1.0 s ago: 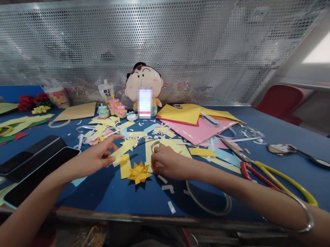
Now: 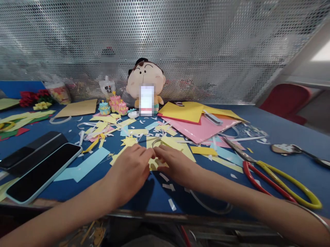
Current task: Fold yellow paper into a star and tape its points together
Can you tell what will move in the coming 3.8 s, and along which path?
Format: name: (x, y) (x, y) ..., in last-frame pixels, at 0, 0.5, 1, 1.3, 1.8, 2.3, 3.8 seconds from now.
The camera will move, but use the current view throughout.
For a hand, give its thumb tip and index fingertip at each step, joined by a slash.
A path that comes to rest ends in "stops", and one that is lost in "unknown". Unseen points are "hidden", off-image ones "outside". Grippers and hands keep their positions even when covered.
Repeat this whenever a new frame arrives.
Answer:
pale yellow paper strip: hidden hidden hidden hidden hidden (162, 160) (148, 202)
left hand: (144, 161)/(152, 160) (156, 168)/(162, 163) (153, 167)/(163, 161) (153, 163)/(162, 159) (153, 167)/(162, 156) (154, 165)/(163, 152) (124, 194)/(136, 169)
right hand: (161, 166)/(152, 162) (183, 161)/(172, 158) (176, 171)/(163, 161) (171, 167)/(161, 160) (166, 163)/(160, 163) (166, 160)/(167, 155) (159, 189)/(150, 189)

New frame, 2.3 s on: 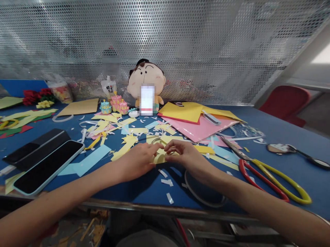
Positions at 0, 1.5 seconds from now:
pale yellow paper strip: (161, 157) (147, 195)
left hand: (153, 161)/(162, 150) (124, 188)/(136, 164)
right hand: (165, 157)/(166, 152) (158, 183)/(149, 182)

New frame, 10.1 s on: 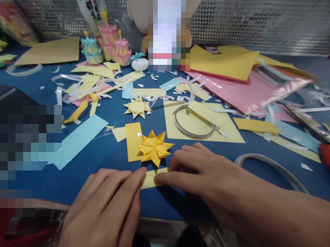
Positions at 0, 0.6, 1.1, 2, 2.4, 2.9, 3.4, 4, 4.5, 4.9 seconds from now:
pale yellow paper strip: (153, 178) (150, 178) (153, 179) (165, 181) (154, 184) hidden hidden (202, 205) (190, 189) (189, 175)
left hand: (135, 189)/(145, 174) (131, 194)/(145, 186) (124, 196)/(142, 182) (128, 194)/(145, 189) (141, 194)/(148, 189) (176, 192)/(170, 213) (185, 180)/(191, 199) (189, 177)/(180, 192) (185, 169)/(175, 181) (187, 172)/(189, 176)
right hand: (183, 182)/(159, 189) (175, 197)/(155, 193) (157, 201)/(141, 189) (203, 171)/(182, 183) (179, 179)/(161, 189) unknown

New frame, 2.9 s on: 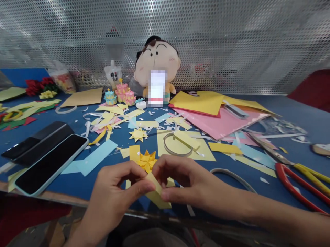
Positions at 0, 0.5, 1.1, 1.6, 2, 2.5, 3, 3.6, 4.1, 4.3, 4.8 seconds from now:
white tape roll: (232, 185) (232, 185) (232, 185) (232, 185) (232, 185) (232, 185) (232, 185) (234, 193) (210, 180) (201, 188) (216, 164)
pale yellow paper strip: (156, 191) (165, 189) (165, 183) (160, 175) (159, 167) (152, 160) (148, 157) (124, 175) stops
pale yellow paper strip: hidden hidden hidden hidden hidden (170, 160) (180, 161) (214, 152) (214, 152) (214, 152) hidden
left hand: (156, 178)/(152, 187) (163, 175)/(165, 184) (166, 174)/(161, 183) (164, 170)/(159, 179) (165, 171)/(167, 176) (162, 166)/(163, 171) (158, 160)/(155, 172) (116, 162)/(112, 149) (207, 197)/(209, 173) (193, 176)/(198, 162) (176, 166)/(180, 148)
right hand: (155, 196)/(155, 185) (163, 174)/(161, 181) (164, 170)/(165, 176) (167, 168)/(170, 173) (167, 165)/(169, 169) (164, 172)/(168, 178) (165, 165)/(172, 173) (225, 191)/(227, 192) (229, 198)/(227, 213) (213, 205)/(200, 192) (252, 182)/(251, 163)

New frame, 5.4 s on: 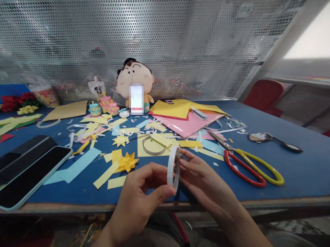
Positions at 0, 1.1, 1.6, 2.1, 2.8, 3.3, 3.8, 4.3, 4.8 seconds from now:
white tape roll: (174, 169) (172, 169) (169, 168) (167, 167) (168, 164) (172, 165) (180, 159) stops
small white piece of tape: hidden hidden hidden hidden hidden (153, 171) (154, 155) (151, 175) (149, 195)
left hand: (177, 187)/(174, 184) (163, 172)/(168, 175) (159, 175)/(168, 171) (161, 177)/(166, 185) (160, 177)/(167, 169) (145, 165)/(148, 168) (141, 195)/(152, 158) (161, 219)/(160, 167) (103, 175)/(110, 169)
right hand: (176, 160)/(175, 151) (178, 176)/(166, 176) (176, 177)/(171, 175) (174, 176)/(165, 177) (172, 173)/(162, 174) (189, 170)/(182, 170) (167, 167)/(161, 155) (150, 174)/(151, 177) (142, 193)/(149, 202)

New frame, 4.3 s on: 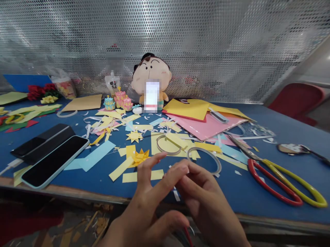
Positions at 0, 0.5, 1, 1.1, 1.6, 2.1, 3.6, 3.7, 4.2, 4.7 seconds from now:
pale yellow paper strip: (121, 169) (121, 169) (126, 163) (126, 163) (122, 165) (147, 173) (151, 171) (151, 171) (146, 190) (150, 188)
small white piece of tape: (175, 173) (170, 193) (167, 178) (167, 178) (157, 178) (152, 169) (154, 167) (154, 167) (157, 168) hidden
left hand: (186, 220)/(185, 166) (123, 167)/(130, 162) (123, 165)/(127, 155) (123, 164)/(127, 154) (124, 166)/(127, 159) (144, 175)/(159, 166) (151, 170)/(160, 166) (152, 170)/(161, 167) (152, 167)/(161, 166) (154, 171)/(160, 172)
right hand: (175, 172)/(174, 175) (164, 190)/(170, 200) (167, 180)/(166, 187) (168, 179)/(167, 186) (160, 175)/(159, 186) (155, 170)/(155, 180) (155, 164)/(155, 174) (156, 164)/(156, 175) (162, 168)/(164, 167) (165, 166)/(156, 170)

